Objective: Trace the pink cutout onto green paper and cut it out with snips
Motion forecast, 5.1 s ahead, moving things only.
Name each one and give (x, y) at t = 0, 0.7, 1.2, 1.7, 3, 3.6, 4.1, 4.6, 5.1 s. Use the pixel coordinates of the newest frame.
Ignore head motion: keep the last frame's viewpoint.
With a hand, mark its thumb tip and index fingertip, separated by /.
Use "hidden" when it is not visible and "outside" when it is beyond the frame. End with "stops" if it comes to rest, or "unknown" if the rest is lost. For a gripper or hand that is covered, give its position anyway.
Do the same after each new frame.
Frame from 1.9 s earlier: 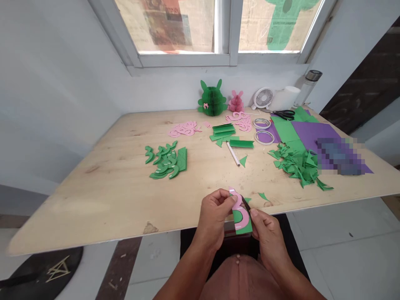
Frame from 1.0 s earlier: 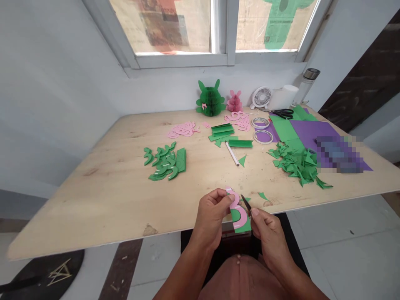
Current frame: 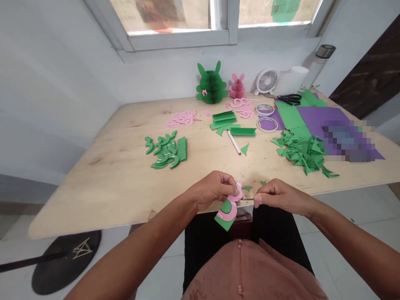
right hand: (253, 198)/(256, 212) (254, 198)/(258, 212) (254, 199)/(259, 212) (253, 199)/(260, 212) (253, 200)/(260, 210) (253, 199)/(261, 209) (255, 198)/(268, 209) (254, 199)/(267, 209) (252, 198)/(263, 208)

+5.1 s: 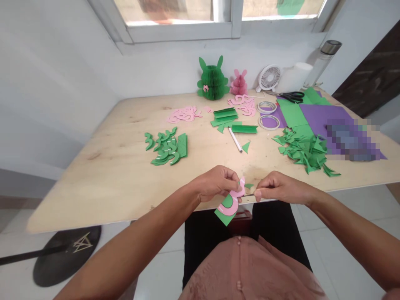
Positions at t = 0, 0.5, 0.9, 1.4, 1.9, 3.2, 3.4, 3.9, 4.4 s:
pink cutout on folded green paper: (231, 202) (231, 201) (230, 201) (235, 199) (240, 201) (241, 199) (244, 199) (248, 200) (249, 198)
small thread snips: (253, 195) (253, 195) (255, 193) (261, 180) (254, 183) (250, 187) (250, 191) hidden hidden
left hand: (247, 193)/(239, 190) (246, 193)/(238, 190) (246, 191)/(237, 187) (244, 183)/(234, 186) (246, 186)/(238, 191) (238, 191)/(232, 198) (240, 190)/(236, 198) (244, 190)/(241, 199) (244, 190)/(243, 199)
right hand: (254, 196)/(264, 206) (254, 196)/(265, 207) (256, 194)/(268, 206) (253, 187)/(249, 192) (242, 188)/(246, 197) (253, 192)/(243, 198) (251, 199)/(242, 201) (249, 203)/(241, 202) (249, 203)/(247, 212)

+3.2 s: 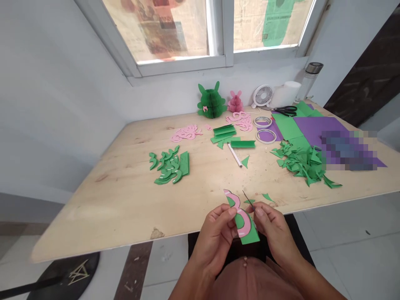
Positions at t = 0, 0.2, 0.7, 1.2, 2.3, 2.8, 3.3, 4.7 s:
pink cutout on folded green paper: (241, 217) (244, 217) (248, 217) (249, 215) (243, 211) (244, 211) (244, 211) (236, 212)
small thread snips: (251, 203) (251, 208) hidden hidden (263, 200) (259, 205) (259, 204) (251, 213)
left hand: (238, 209)/(233, 216) (240, 208)/(237, 216) (244, 208)/(242, 217) (243, 207)/(244, 216) (239, 205)/(239, 214) (242, 206)/(244, 213) (242, 210)/(244, 213) (234, 208)/(231, 213)
right hand: (254, 208)/(245, 215) (252, 215)/(244, 218) (251, 220)/(243, 219) (250, 220)/(250, 230) (263, 206)/(255, 206) (248, 208)/(253, 219) (248, 208)/(254, 221) (254, 217)/(251, 228)

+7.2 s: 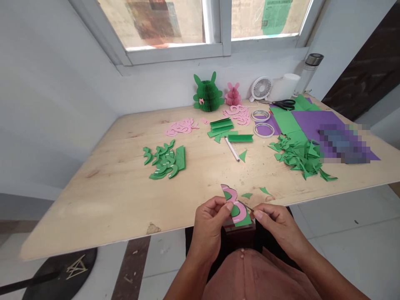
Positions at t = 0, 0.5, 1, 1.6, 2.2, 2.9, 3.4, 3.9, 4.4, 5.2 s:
small thread snips: (251, 209) (251, 209) (251, 209) (252, 209) (251, 208) (255, 205) (255, 206) (256, 207) (257, 206) (257, 202)
left hand: (235, 203)/(232, 209) (235, 203)/(232, 207) (237, 203)/(233, 208) (237, 202)/(234, 207) (238, 203)/(234, 210) (237, 204)/(235, 210) (240, 208)/(235, 214) (233, 210)/(235, 213) (243, 224)/(242, 227) (244, 226)/(241, 231)
right hand: (253, 211)/(253, 227) (253, 210)/(255, 227) (254, 210)/(253, 225) (254, 210)/(252, 224) (254, 210)/(254, 225) (242, 209)/(243, 213) (245, 211)/(251, 221) (246, 214)/(251, 221) (247, 213)/(253, 221) (245, 210)/(251, 219)

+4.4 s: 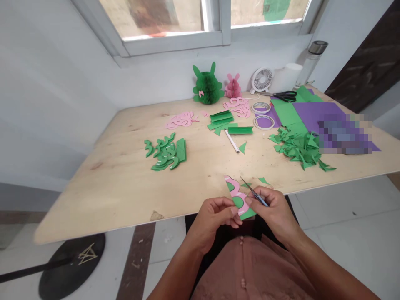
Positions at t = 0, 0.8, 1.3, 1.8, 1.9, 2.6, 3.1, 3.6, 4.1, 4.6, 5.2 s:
pink cutout on folded green paper: (239, 198) (238, 199) (236, 199) (235, 199) (235, 199) (236, 199) (236, 199) (235, 203) (230, 198) (210, 165) (210, 160)
small thread snips: (255, 193) (255, 190) (254, 191) (253, 192) (253, 192) (253, 194) (253, 194) (251, 196) (250, 191) (238, 194) (232, 184)
left hand: (241, 209)/(240, 213) (241, 211)/(239, 216) (240, 214)/(238, 220) (240, 212)/(236, 219) (241, 214)/(237, 219) (242, 214)/(238, 221) (242, 215)/(238, 220) (244, 204)/(243, 205) (237, 194)/(236, 199) (216, 161)/(210, 168) (217, 154)/(212, 162)
right hand: (244, 200)/(251, 207) (243, 197)/(249, 205) (242, 198)/(249, 207) (242, 201)/(246, 208) (242, 201)/(247, 208) (242, 201)/(247, 207) (241, 201)/(248, 208) (241, 204)/(248, 211) (240, 196)/(242, 200) (242, 195)/(231, 203) (236, 182)/(229, 199)

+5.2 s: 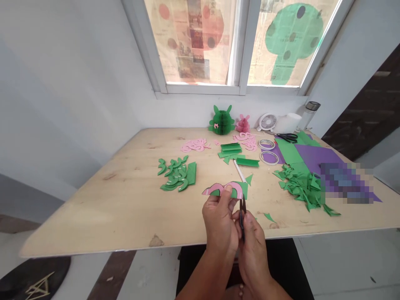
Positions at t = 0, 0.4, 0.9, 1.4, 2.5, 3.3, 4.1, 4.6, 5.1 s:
small thread snips: (242, 216) (243, 214) (245, 213) (245, 212) (246, 211) (247, 210) stops
left hand: (233, 185)/(227, 191) (235, 184)/(228, 190) (236, 184)/(230, 191) (237, 185)/(229, 191) (234, 182)/(231, 192) (236, 182)/(232, 192) (237, 186)/(232, 190) (237, 186)/(233, 192) (240, 186)/(235, 192)
right hand: (247, 213)/(238, 232) (247, 211)/(238, 224) (248, 211)/(238, 223) (248, 212)/(238, 223) (249, 211)/(239, 225) (250, 209)/(240, 225) (253, 212)/(239, 222) (254, 211)/(240, 224) (255, 208)/(242, 221)

